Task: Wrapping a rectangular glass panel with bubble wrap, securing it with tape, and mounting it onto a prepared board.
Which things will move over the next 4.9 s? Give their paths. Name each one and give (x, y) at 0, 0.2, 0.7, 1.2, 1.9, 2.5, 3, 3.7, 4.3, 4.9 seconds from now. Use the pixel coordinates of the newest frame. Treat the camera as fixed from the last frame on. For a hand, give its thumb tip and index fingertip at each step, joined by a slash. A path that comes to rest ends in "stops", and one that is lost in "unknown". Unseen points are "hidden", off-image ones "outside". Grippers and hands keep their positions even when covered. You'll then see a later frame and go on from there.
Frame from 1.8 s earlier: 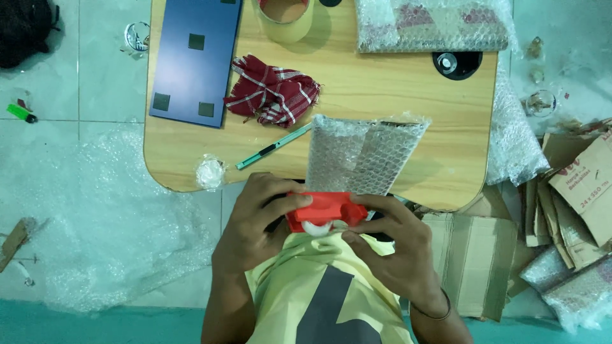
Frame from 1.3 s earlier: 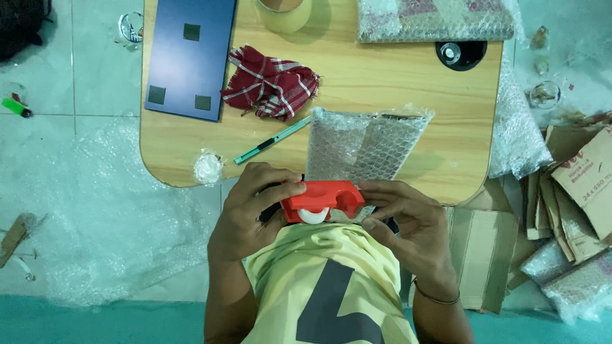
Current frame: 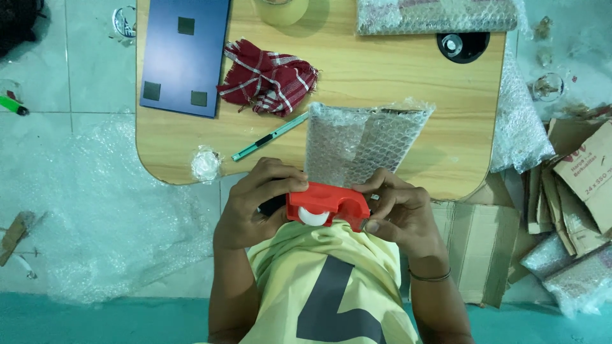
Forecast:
red tape dispenser: (327, 204) (327, 207) (325, 208) (313, 201) (197, 151) (199, 147) stops
bubble-wrapped flat package: (361, 153) (361, 153) (361, 153) (361, 153) (361, 153) (361, 153) (361, 153) (361, 153) (377, 166) (387, 166)
small piece of clear tape: hidden hidden hidden hidden (373, 210) (371, 215) (364, 221) (384, 165) (403, 112) (417, 117)
left hand: (307, 210)/(307, 185) (305, 210)/(308, 188) (305, 213)/(307, 190) (302, 201)/(296, 175) (206, 168)/(170, 146) (216, 177)/(165, 141) (243, 190)/(212, 173) (339, 223)/(345, 232) (412, 89)/(414, 86) (402, 108)/(408, 111)
right hand: (367, 226)/(371, 220) (368, 228)/(373, 222) (366, 231)/(371, 228) (380, 223)/(377, 224) (375, 204)/(371, 188) (372, 224)/(391, 153) (374, 231)/(384, 156) (365, 232)/(356, 187) (409, 123)/(411, 114) (404, 122)/(409, 114)

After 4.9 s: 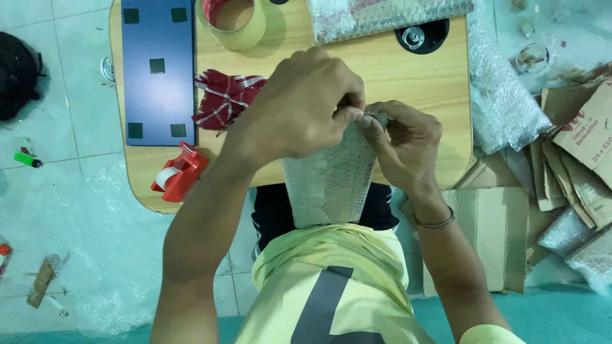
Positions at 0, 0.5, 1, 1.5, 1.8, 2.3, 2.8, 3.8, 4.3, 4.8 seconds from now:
bubble-wrapped flat package: (330, 172) (332, 172) (329, 174) (331, 177) (333, 178) (334, 179) (334, 176) (352, 163) (367, 138) (358, 144)
left hand: (344, 111)/(353, 112) (349, 147)/(354, 133) (348, 140)/(350, 143) (360, 151)/(355, 152) (357, 155)/(355, 156) (346, 162)/(358, 164) (359, 199)/(355, 151) (304, 202)/(281, 167) (283, 211)/(250, 160) (311, 213)/(284, 154)
right hand: (358, 122)/(363, 114) (365, 135)/(361, 116) (358, 169)/(352, 123) (358, 174)/(362, 137) (371, 142)/(351, 134) (366, 143)/(356, 152) (359, 145)/(352, 135) (374, 145)/(386, 116) (450, 118)/(477, 102) (428, 139)/(449, 128)

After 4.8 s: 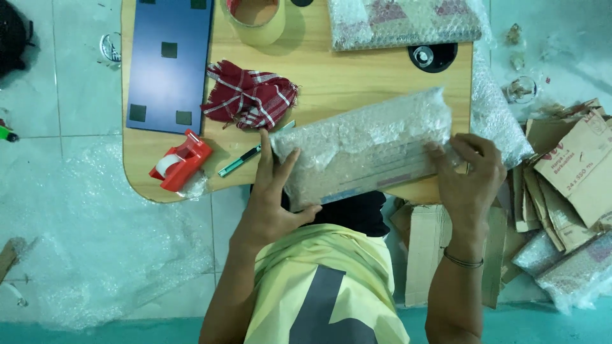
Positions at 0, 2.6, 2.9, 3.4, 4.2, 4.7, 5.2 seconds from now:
bubble-wrapped flat package: (361, 150) (338, 65) stops
clear bubble wrap sheet: (117, 231) (117, 231) (117, 231) (18, 329) outside outside (67, 242)
left hand: (317, 210)/(300, 148) (46, 253)/(33, 258) (119, 285)/(87, 290) (93, 288)/(84, 291) outside/(7, 342) outside outside
right hand: (430, 148)/(449, 140) (91, 269)/(94, 238) (160, 254)/(169, 225) (147, 239)/(152, 242) (167, 222)/(167, 216) (167, 233)/(176, 206) (81, 282)/(52, 236)

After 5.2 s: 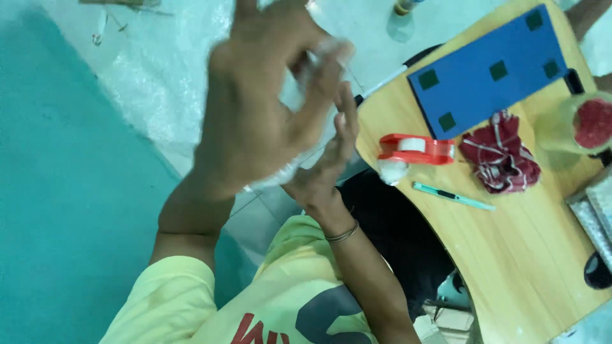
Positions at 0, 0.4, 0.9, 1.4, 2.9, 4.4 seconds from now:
red tape dispenser: (416, 150) (416, 150) (416, 150) (416, 150) (416, 150) (418, 128)
clear bubble wrap sheet: (296, 100) (568, 156) outside outside outside outside
left hand: (345, 62)/(333, 62) outside/(608, 200) outside (537, 313)/(574, 284) (485, 298)/(514, 276) (422, 152)/(444, 116)
right hand: (263, 140)/(340, 116) (410, 205)/(461, 206) (500, 316)/(541, 323) (514, 338)/outside (500, 313)/(527, 316) (508, 302)/(559, 307)

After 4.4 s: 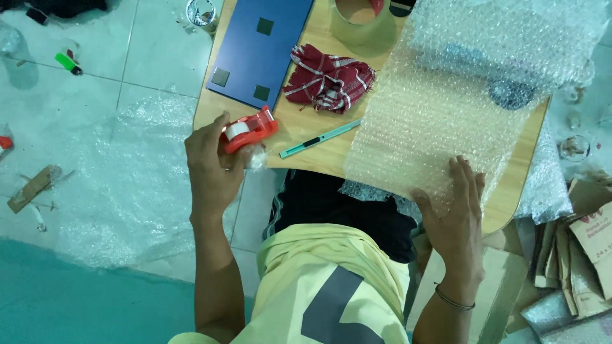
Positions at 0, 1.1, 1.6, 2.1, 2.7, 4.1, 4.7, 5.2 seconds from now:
red tape dispenser: (248, 130) (227, 133) (223, 134) (208, 138) (229, 153) (223, 149) stops
clear bubble wrap sheet: (459, 100) (459, 100) (459, 100) (459, 100) (459, 100) (458, 129) (474, 94) (474, 94)
left hand: (251, 146)/(228, 116) (243, 142)/(219, 115) (236, 139)/(211, 116) (223, 144)/(193, 125) (239, 162)/(214, 136) (414, 181)/(415, 150) (320, 104)/(293, 62) (277, 104)/(226, 52)
right hand: (412, 189)/(451, 158) (405, 207)/(428, 187) (405, 222)/(431, 203) (504, 218)/(505, 215) (454, 240)/(473, 224) (449, 180)/(469, 156) (392, 124)/(402, 90) (241, 14)/outside

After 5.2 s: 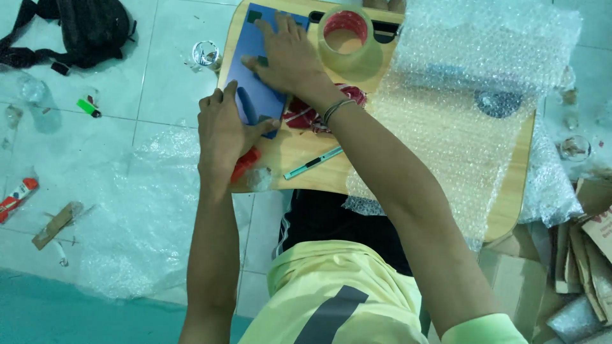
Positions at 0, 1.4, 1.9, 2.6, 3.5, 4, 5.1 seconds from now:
blue rectangular glass panel: (263, 63) (263, 66) (262, 68) (265, 69) (239, 57) (238, 37) (411, 102)
left hand: (279, 128)/(235, 88) (281, 128)/(237, 79) (276, 128)/(236, 79) (277, 131)/(236, 82) (252, 123)/(207, 91) (248, 106)/(200, 76) (328, 126)/(341, 119)
right hand: (248, 58)/(260, 18) (251, 34)/(274, 9) (251, 27)/(279, 15) (257, 18)/(282, 17) (244, 31)/outside (264, 59)/outside (455, 53)/(460, 56)

